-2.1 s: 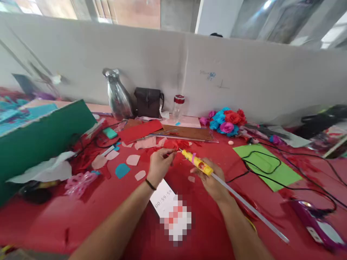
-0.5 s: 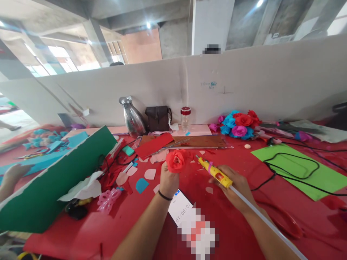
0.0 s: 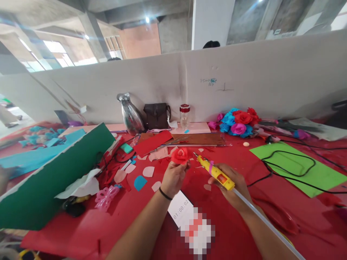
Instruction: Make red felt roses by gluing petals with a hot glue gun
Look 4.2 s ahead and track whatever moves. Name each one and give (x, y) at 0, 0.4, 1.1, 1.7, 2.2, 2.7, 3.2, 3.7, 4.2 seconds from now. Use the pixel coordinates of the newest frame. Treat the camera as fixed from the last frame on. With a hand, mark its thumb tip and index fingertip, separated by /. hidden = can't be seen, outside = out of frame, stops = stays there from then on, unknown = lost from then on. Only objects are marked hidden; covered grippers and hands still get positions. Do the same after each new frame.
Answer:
red felt rose: (181, 156) (180, 162) (187, 150) (192, 151) stops

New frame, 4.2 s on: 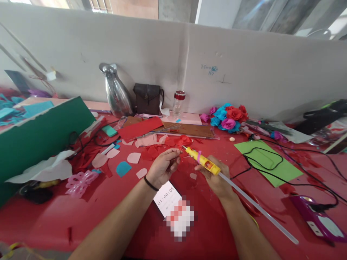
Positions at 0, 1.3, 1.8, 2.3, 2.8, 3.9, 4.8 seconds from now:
yellow hot glue gun: (205, 162) (205, 163) (203, 163) (205, 163) (213, 157) (238, 160) (238, 160)
red felt rose: (184, 142) (183, 143) (184, 144) (183, 143) (170, 136) (162, 132) (186, 145)
red felt petal: hidden hidden hidden hidden hidden (180, 154) (189, 153)
left hand: (180, 153)/(180, 153) (182, 152)/(180, 154) (181, 154)/(180, 155) (180, 154)/(180, 155) (170, 145)/(168, 147) (165, 142)/(162, 143) (183, 154)/(180, 154)
right hand: (196, 167)/(200, 167) (195, 167)/(200, 168) (195, 166)/(200, 165) (195, 166)/(200, 165) (207, 160)/(214, 164) (185, 155)/(187, 155) (190, 155)/(191, 149)

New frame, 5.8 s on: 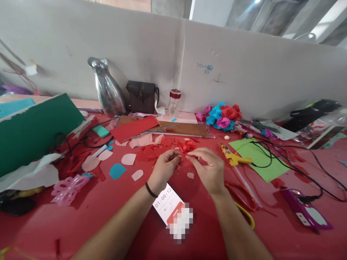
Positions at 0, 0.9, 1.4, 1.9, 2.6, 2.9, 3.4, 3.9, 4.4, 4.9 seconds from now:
red felt rose: (186, 147) (187, 148) (180, 151) (178, 150) (177, 145) (176, 145) (182, 145) (181, 147) (180, 148) (183, 152)
left hand: (184, 156)/(183, 158) (187, 154)/(183, 162) (182, 159)/(177, 166) (180, 159)/(174, 169) (182, 154)/(179, 157) (183, 155)/(178, 157) (180, 152)/(181, 149) (182, 154)/(182, 152) (183, 155)/(183, 153) (187, 160)/(184, 158)
right hand: (191, 156)/(187, 155) (191, 156)/(191, 152) (187, 157)/(182, 156) (182, 162)/(177, 159) (179, 160)/(177, 156) (181, 161)/(179, 157) (182, 159)/(180, 156) (183, 160)/(180, 158) (182, 161)/(178, 158) (188, 160)/(182, 159)

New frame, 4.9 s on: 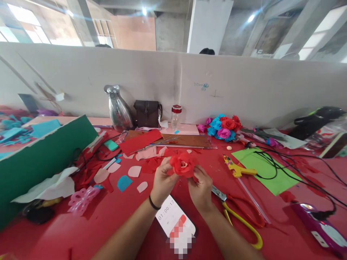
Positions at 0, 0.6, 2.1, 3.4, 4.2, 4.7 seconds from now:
right hand: (188, 172)/(182, 170) (184, 175)/(179, 172) (201, 160)/(196, 161) (190, 170)/(188, 173) (202, 162)/(199, 161) (204, 161)/(201, 166)

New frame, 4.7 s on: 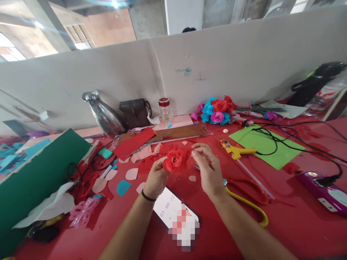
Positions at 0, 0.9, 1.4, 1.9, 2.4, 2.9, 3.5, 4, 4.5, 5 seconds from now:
yellow hot glue gun: (234, 151) (231, 152) (195, 155) (193, 158) (193, 158) (193, 157) (194, 157) (195, 157) (194, 158) (192, 160)
red felt rose: (175, 159) (154, 147) (158, 147) (166, 148) (168, 147) (168, 148) (167, 147) (166, 147) (168, 147) (169, 147)
left hand: (178, 167)/(175, 163) (158, 154)/(154, 155) (160, 155)/(156, 155) (167, 157)/(165, 157) (168, 158)/(166, 158) (169, 158)/(167, 157) (167, 157)/(165, 157) (167, 157)/(164, 157) (169, 158)/(167, 157) (170, 157)/(168, 157)
right hand: (193, 152)/(191, 157) (243, 154)/(233, 145) (192, 161)/(197, 163) (189, 165)/(192, 169) (188, 164)/(192, 167) (189, 164)/(194, 165) (190, 163)/(196, 165) (191, 164)/(196, 165) (190, 164)/(194, 169) (187, 167)/(194, 168)

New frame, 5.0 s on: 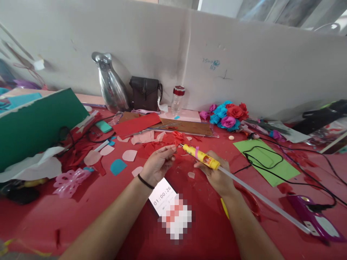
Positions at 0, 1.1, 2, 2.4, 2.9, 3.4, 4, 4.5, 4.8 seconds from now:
yellow hot glue gun: (203, 157) (212, 160) (195, 162) (200, 159) (200, 159) (197, 162) (190, 162) (188, 167) (212, 150)
left hand: (178, 149)/(175, 148) (172, 150)/(174, 147) (171, 151)/(176, 149) (169, 150)/(172, 149) (169, 150)/(172, 149) (168, 149)/(170, 149) (169, 149)/(172, 147) (165, 146)/(169, 144) (168, 142)/(168, 143)
right hand: (196, 162)/(200, 165) (201, 165)/(204, 166) (195, 160)/(203, 167) (195, 162)/(203, 165) (195, 161)/(202, 164) (189, 166)/(200, 168) (196, 160)/(199, 167) (191, 165)/(195, 170) (213, 155)/(216, 154)

